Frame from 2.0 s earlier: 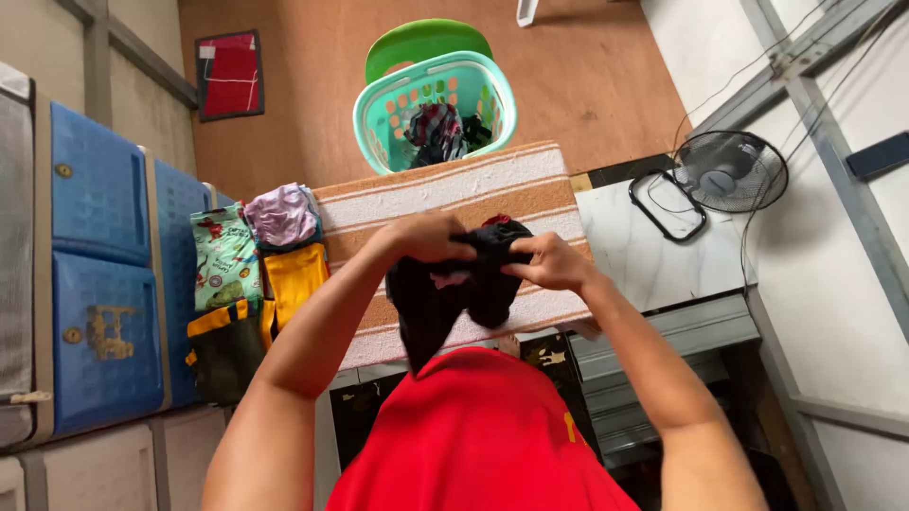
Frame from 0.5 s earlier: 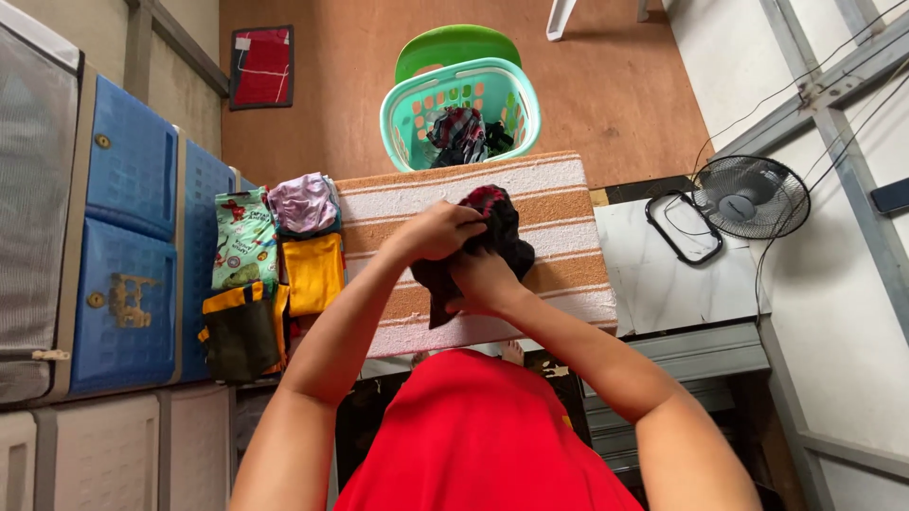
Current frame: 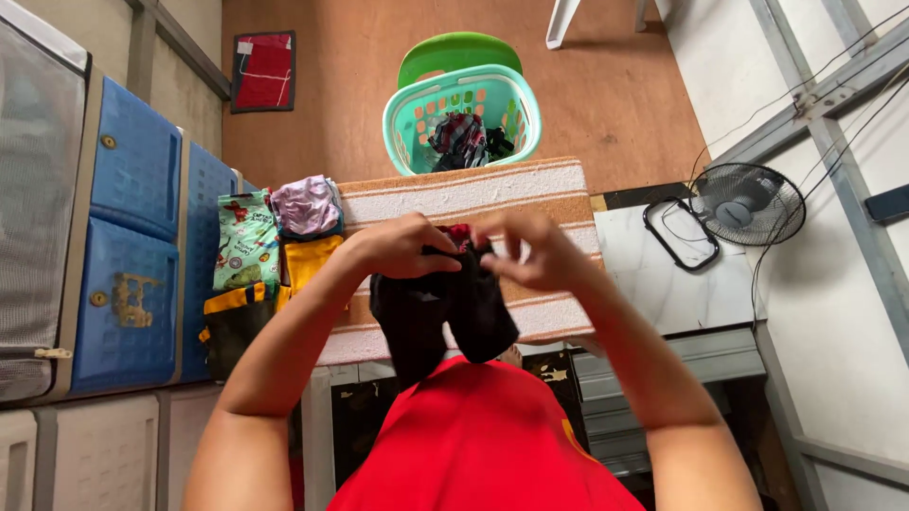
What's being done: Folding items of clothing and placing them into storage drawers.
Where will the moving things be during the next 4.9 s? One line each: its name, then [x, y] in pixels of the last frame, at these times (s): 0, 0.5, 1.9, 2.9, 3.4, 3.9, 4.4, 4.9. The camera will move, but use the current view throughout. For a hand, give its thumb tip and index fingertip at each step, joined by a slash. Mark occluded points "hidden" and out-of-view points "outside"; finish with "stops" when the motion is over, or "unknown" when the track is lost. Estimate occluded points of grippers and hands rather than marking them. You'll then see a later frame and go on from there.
black shorts: [443, 301] [439, 163] [482, 252] [502, 279] [501, 261] [508, 292] [512, 299] [517, 302]
left hand: [452, 269]/[458, 260] [390, 182]/[387, 169] [425, 332]/[413, 328] [453, 221]/[448, 203] [439, 221]/[438, 214] [464, 328]/[463, 330] [473, 338]/[465, 334] [478, 329]/[474, 291]
right hand: [486, 265]/[480, 240] [491, 190]/[502, 168] [539, 294]/[552, 283] [549, 244]/[558, 236] [556, 218]/[557, 220] [573, 286]/[572, 280] [516, 304]/[521, 273] [512, 324]/[521, 276]

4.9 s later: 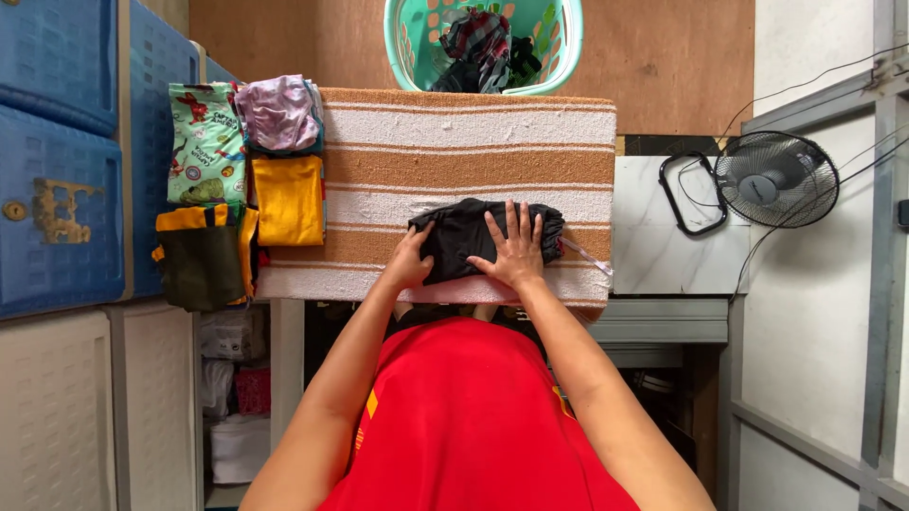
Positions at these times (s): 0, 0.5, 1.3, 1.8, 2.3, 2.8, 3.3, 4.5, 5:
black shorts: [477, 237] [482, 238] [483, 235] [498, 230] [523, 229] [506, 226] [513, 236] [190, 268] [157, 259]
left hand: [432, 260]/[431, 219] [425, 237]/[427, 212] [428, 249]/[410, 247] [491, 238]/[473, 212] [582, 218]/[543, 198] [550, 272]/[546, 225] [527, 255]/[497, 232] [92, 355]/[82, 330] [98, 315]/[95, 306]
right hand: [469, 260]/[486, 210] [469, 260]/[494, 208] [441, 254]/[459, 210] [520, 228]/[479, 227] [587, 218]/[567, 224] [545, 223]/[551, 200] [551, 223]/[569, 197] [7, 309]/outside [18, 298]/outside

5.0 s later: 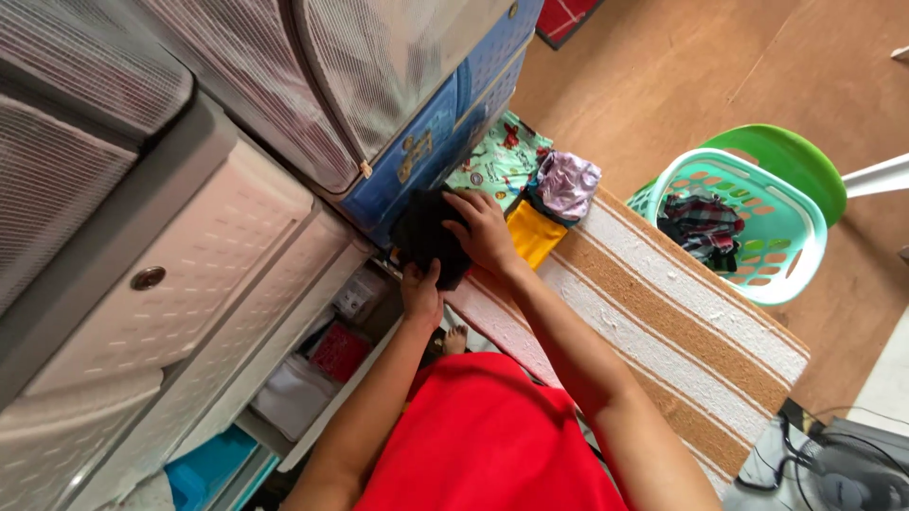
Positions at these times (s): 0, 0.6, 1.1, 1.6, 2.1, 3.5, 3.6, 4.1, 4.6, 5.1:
black shorts: [430, 237] [442, 223] [617, 296] stops
red plaid shorts: [702, 221] [702, 221] [702, 221] [702, 221] [693, 218] [715, 303] [682, 315] [620, 327] [631, 307] [621, 285]
left hand: [437, 259]/[429, 249] [460, 251]/[436, 207] [548, 269]/[548, 239] [674, 302]/[687, 279] [709, 305]/[714, 271] [752, 320]/[768, 295] [743, 309]/[754, 294] [681, 343]/[682, 346] [693, 357]/[697, 356] [729, 378]/[729, 379]
right hand: [449, 223]/[449, 195] [497, 220]/[514, 189] [612, 306]/[613, 299] [724, 306]/[722, 301] [776, 247]/[779, 242] outside outside [694, 349]/[690, 348] [728, 366]/[731, 364] [715, 393]/[719, 384]

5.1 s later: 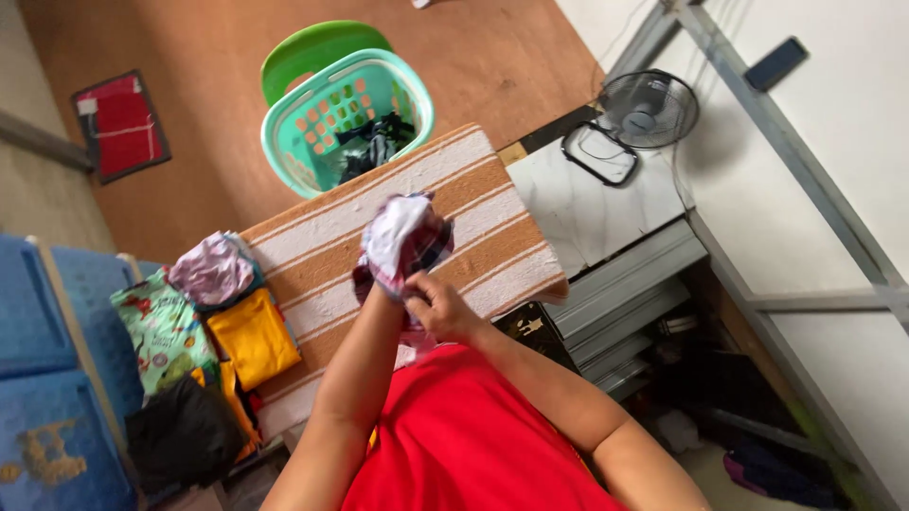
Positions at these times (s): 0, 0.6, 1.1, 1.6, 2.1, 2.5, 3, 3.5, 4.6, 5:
red plaid shorts: [403, 248] [450, 266] [424, 199] [398, 234] [416, 219] [446, 237] [482, 237] [414, 163] [414, 200] [423, 218]
left hand: [451, 250]/[457, 247] [421, 257]/[412, 231] [410, 227]/[407, 199] [373, 263]/[384, 255] [413, 201]/[419, 200] [429, 209]/[446, 207] [431, 251]/[410, 206] [364, 210]/[377, 193] [437, 305]/[426, 270] [376, 272]/[366, 267]
right hand: [410, 301]/[405, 292] [479, 235]/[490, 247] [436, 225]/[429, 224] [415, 228]/[410, 228] [380, 293]/[384, 277] [459, 213]/[453, 210] [424, 232]/[430, 239] [477, 185]/[478, 190] [489, 191]/[477, 176] [445, 267]/[451, 271]

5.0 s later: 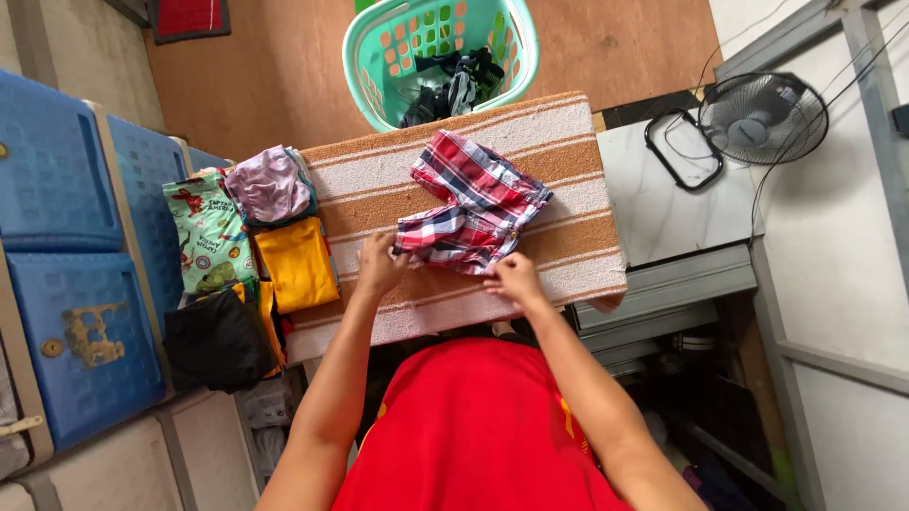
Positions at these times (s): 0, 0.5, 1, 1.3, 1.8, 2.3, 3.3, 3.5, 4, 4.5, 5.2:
red plaid shorts: [472, 207] [456, 227] [454, 218] [454, 210] [453, 239] [458, 251] [495, 241] [500, 232] [497, 247] [487, 261] [360, 282]
folded yellow garment: [297, 264] [297, 264] [297, 264] [297, 264] [297, 264] [297, 264] [297, 264] [297, 264] [297, 264] [297, 264] [284, 279]
left hand: [413, 253]/[401, 244] [389, 219]/[378, 226] [415, 142]/[409, 138] [407, 133]/[406, 133] [417, 282]/[405, 291] [457, 284]/[433, 240] [487, 227]/[480, 219] [524, 264]/[528, 230] [501, 276]/[489, 247] [453, 285]/[457, 290] [289, 293]/[295, 306]
right hand: [488, 265]/[493, 270] [530, 220]/[533, 226] [507, 169]/[508, 170] [506, 171]/[507, 157] [515, 239]/[522, 240] [481, 234]/[481, 223] [504, 248]/[509, 224] [524, 246]/[524, 226] [521, 253]/[516, 240] [496, 271]/[500, 270] [373, 294]/[389, 250]

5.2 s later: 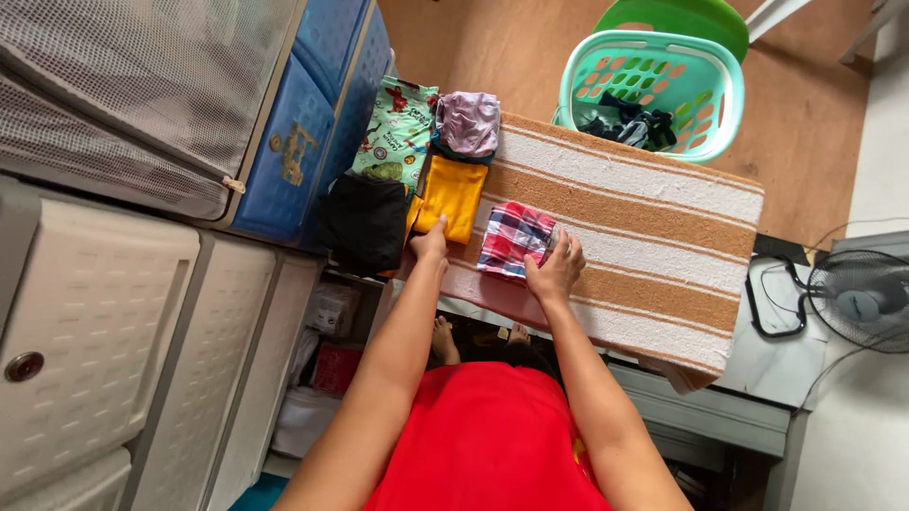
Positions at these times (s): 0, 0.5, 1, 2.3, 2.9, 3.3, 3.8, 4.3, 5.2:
folded yellow garment: [450, 199] [443, 197] [445, 202] [321, 350] [281, 388] [236, 436] [238, 457] [240, 452] hidden
wide beige plastic drawer: [273, 366] [273, 366] [273, 366] [266, 370] [277, 384] [295, 405] [295, 405] [296, 421] [247, 407]
left hand: [444, 213]/[438, 226] [435, 208]/[422, 231] [436, 224]/[431, 240] [275, 391]/[264, 388] [295, 399]/[282, 395] [328, 419]/[327, 410] [236, 474]/[237, 464] [299, 486]/[293, 475] [398, 327]/[405, 321]
right hand: [525, 260]/[566, 230] [465, 259]/[457, 265] [471, 219]/[467, 218] [335, 308]/[304, 322] [285, 346]/[264, 360] [233, 404]/[218, 416] [252, 435]/[245, 417] [297, 385]/[312, 370] [434, 241]/[426, 248]

